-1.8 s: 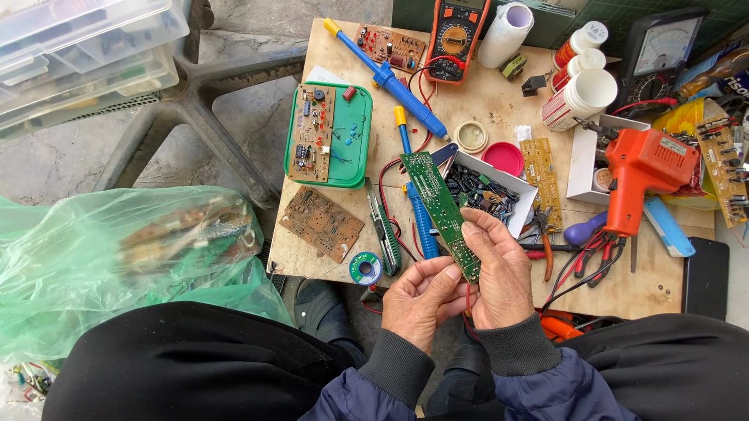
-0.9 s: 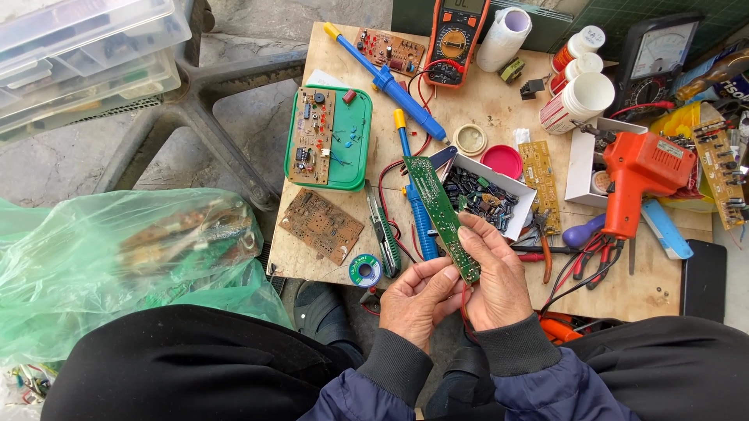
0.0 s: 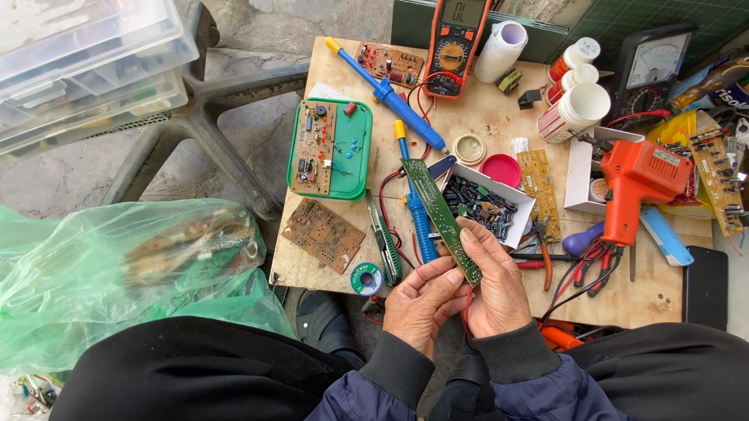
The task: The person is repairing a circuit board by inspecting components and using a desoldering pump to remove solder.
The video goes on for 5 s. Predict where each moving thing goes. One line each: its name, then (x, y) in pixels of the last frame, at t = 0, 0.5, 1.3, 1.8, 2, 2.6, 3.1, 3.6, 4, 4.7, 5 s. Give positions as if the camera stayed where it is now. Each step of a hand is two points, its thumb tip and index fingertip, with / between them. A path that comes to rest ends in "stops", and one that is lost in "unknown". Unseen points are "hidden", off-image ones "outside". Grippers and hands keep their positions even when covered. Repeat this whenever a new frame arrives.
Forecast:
long green circuit board with wires: (441, 220) (448, 217) (407, 231) (401, 240) stops
left hand: (456, 278)/(453, 263) (465, 276)/(463, 252) (444, 270)/(445, 245) (445, 275)/(441, 248) (447, 278)/(442, 250) (448, 278)/(439, 249) stops
right hand: (465, 236)/(460, 222) (471, 234)/(461, 219) (501, 268)/(493, 243) (471, 284)/(469, 264) (470, 283)/(472, 262) (465, 282)/(465, 253) (463, 286)/(457, 258) (462, 287)/(454, 260) (463, 286)/(463, 260) (462, 286)/(462, 267) (461, 287)/(461, 261)

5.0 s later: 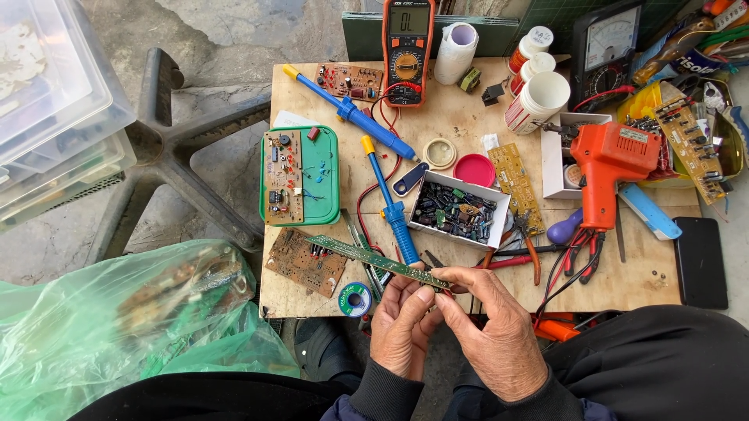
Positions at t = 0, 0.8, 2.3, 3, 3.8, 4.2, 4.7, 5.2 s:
right hand: (441, 299)/(436, 273) (440, 299)/(437, 281) (437, 300)/(426, 275) (438, 300)/(436, 278) (436, 303)/(434, 275) (438, 305)/(432, 277) (432, 304)/(430, 279) (430, 301)/(420, 274)

